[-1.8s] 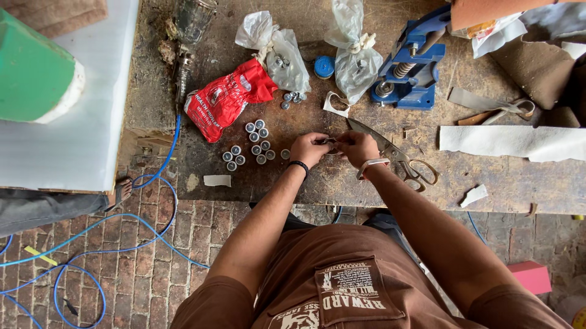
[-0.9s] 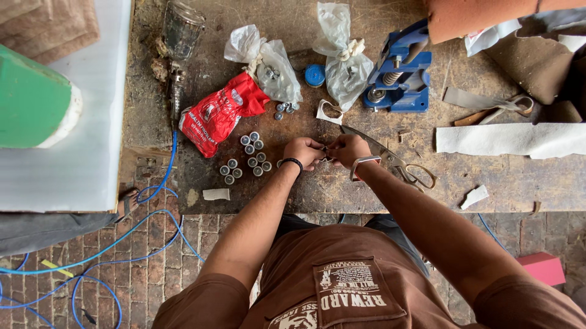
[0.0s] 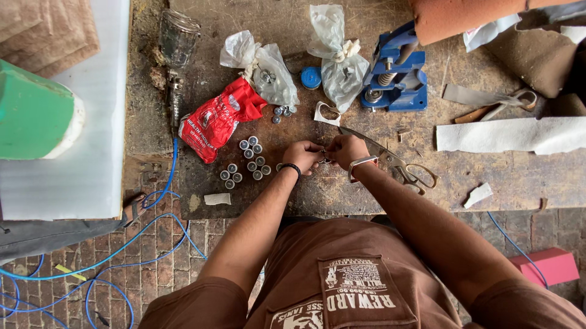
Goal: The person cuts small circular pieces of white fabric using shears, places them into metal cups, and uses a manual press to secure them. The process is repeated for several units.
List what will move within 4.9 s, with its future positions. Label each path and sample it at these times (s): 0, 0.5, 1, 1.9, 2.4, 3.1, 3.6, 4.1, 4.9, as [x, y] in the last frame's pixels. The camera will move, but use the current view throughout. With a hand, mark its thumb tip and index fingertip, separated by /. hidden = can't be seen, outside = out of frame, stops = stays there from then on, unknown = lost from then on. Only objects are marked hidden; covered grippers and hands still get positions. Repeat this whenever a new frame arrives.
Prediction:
round metal die cup: [324, 158] [325, 160] [325, 163] [322, 169] [323, 170] [323, 173] [325, 177] [326, 177] [324, 172]
left hand: [323, 154]/[321, 151] [322, 159]/[323, 153] [323, 158]/[324, 153] [318, 167]/[313, 167] [320, 172]/[318, 167] [322, 170]/[319, 166] [321, 168]/[318, 170] [325, 171]/[320, 170] [325, 166]/[323, 164]
right hand: [326, 155]/[329, 153] [331, 160]/[328, 152] [331, 162]/[328, 153] [325, 169]/[322, 159] [325, 169]/[324, 163] [322, 165]/[322, 161] [328, 172]/[331, 165] [328, 172]/[328, 163] [326, 167]/[323, 156]

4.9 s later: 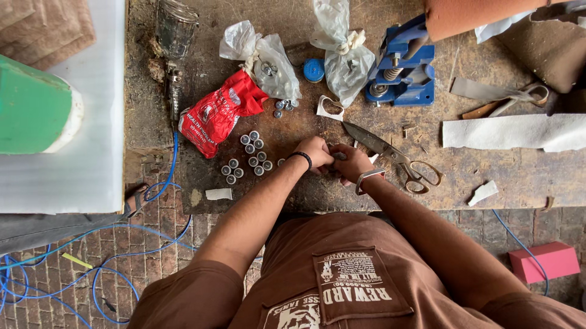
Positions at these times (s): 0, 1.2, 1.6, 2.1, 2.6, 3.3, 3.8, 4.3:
round metal die cup: [331, 168] [332, 172] [329, 167] [340, 173] [338, 175] [347, 185] [375, 165] [362, 162]
small metal die insert: [340, 156] [338, 159] [336, 155] [349, 165] hidden hidden hidden hidden
left hand: [332, 162]/[329, 160] [328, 161]/[328, 159] [326, 159]/[325, 158] [280, 117]/[272, 114] [321, 125]/[319, 121] [378, 101]/[377, 96] [365, 164]/[373, 157] [362, 164]/[367, 150]
right hand: [333, 164]/[330, 153] [329, 163]/[331, 159] [327, 161]/[329, 156] [339, 172]/[341, 168] [336, 192]/[337, 164] [349, 197]/[348, 176] [368, 176]/[378, 158] [370, 161]/[368, 152]

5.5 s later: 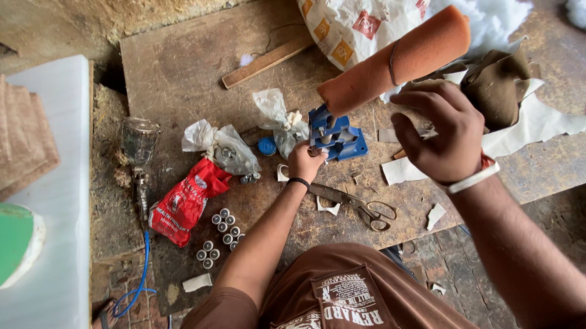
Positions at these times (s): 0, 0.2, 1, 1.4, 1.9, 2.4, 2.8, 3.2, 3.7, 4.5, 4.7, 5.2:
press lever with orange foam grip: [394, 62] [394, 61] [387, 100] [383, 102] [394, 88] [373, 85] stops
round metal die cup: [313, 153] [317, 150] [323, 148] [322, 145] [321, 148] [305, 167] [295, 218] [283, 230] [283, 233] [283, 242] stops
metal-backed button: hidden hidden hidden hidden hidden hidden hidden [290, 226] [293, 218] [245, 222] [249, 233] [249, 233]
left hand: [326, 155]/[319, 147] [327, 154]/[319, 146] [330, 153]/[322, 139] [330, 151]/[320, 137] [330, 153]/[320, 140] [304, 163]/[308, 161] [292, 215]/[298, 208] [276, 227]/[286, 226] [279, 233]/[283, 237] [258, 256]/[260, 250] [258, 253]/[260, 247] [290, 226]/[293, 221]
right hand: [400, 116]/[398, 99] [376, 80]/[374, 70] [386, 83]/[386, 89] [383, 83]/[384, 93] [391, 70]/[394, 79] [344, 175]/[339, 166] [298, 222]/[293, 204] [284, 236]/[279, 222] [284, 226]/[288, 219] [245, 220]/[243, 216] [247, 219]/[245, 213] [365, 228]/[360, 218]

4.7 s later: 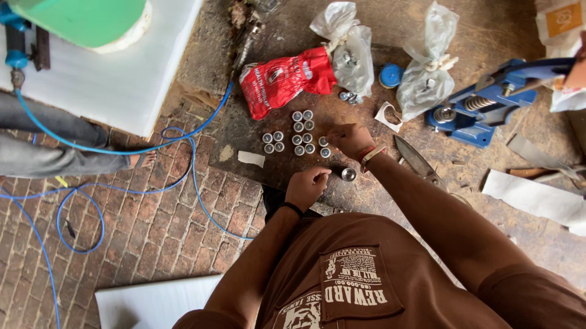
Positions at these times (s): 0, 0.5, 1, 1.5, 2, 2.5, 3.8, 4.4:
large metal shears: [428, 175] [429, 193] [419, 221] [438, 271] [451, 243] [452, 243] [411, 179] [391, 145]
long white fabric strip: [537, 199] [537, 199] [537, 199] [581, 229] outside outside outside outside
small white and brown fabric piece: hidden hidden hidden hidden hidden hidden [388, 131] [376, 112]
left hand: [326, 175]/[329, 172] [374, 172]/[378, 169] [467, 194]/[462, 188] [498, 205]/[490, 198] [466, 207]/[460, 189] [455, 205]/[452, 185] [381, 137]/[379, 134] [370, 126]/[372, 118]
right hand: [329, 139]/[329, 133] [439, 220]/[440, 209] [430, 244]/[436, 246] [441, 302]/[430, 311] [457, 270]/[445, 274] [458, 272]/[453, 284] [411, 228]/[412, 223] [384, 197]/[386, 194]

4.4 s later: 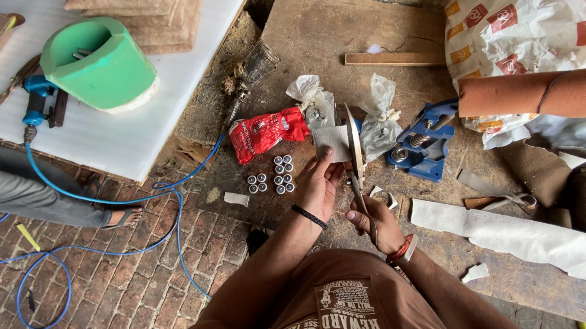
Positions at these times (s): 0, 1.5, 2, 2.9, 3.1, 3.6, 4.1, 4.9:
large metal shears: [356, 178] [392, 212] [398, 204] [408, 199] [406, 194] [404, 182] [396, 175] [400, 174]
small white and brown fabric piece: [332, 143] [369, 152] [375, 158] [387, 146] [385, 138] [376, 131] [368, 134] [371, 128]
left hand: [327, 153]/[331, 149] [364, 155]/[362, 156] [381, 163]/[373, 159] [389, 147]/[385, 142] [381, 138]/[379, 135] [376, 127]/[375, 124] stops
right hand: [347, 213]/[351, 215] [381, 246]/[390, 259] [385, 242]/[388, 244] [394, 237]/[402, 248] [395, 235]/[403, 245] [395, 220]/[405, 230] [391, 215]/[395, 217] [394, 213]/[398, 217]

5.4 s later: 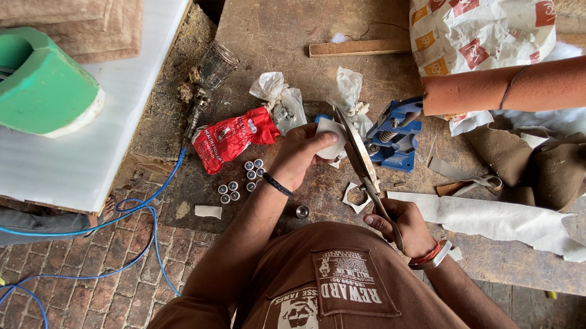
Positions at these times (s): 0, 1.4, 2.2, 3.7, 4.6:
large metal shears: [368, 180] [369, 176] [371, 181] [363, 199] [385, 216]
small white and brown fabric piece: [331, 138] [332, 136] [333, 136] [306, 214] [305, 206]
left hand: [331, 138]/[334, 137] [336, 135]/[335, 132] [337, 137]/[338, 136] [303, 231]/[310, 208] [304, 207]/[299, 206]
right hand: [366, 219]/[375, 224] [366, 217]/[374, 220] [366, 217]/[378, 224] [378, 234]/[382, 224] [392, 227]/[396, 221]

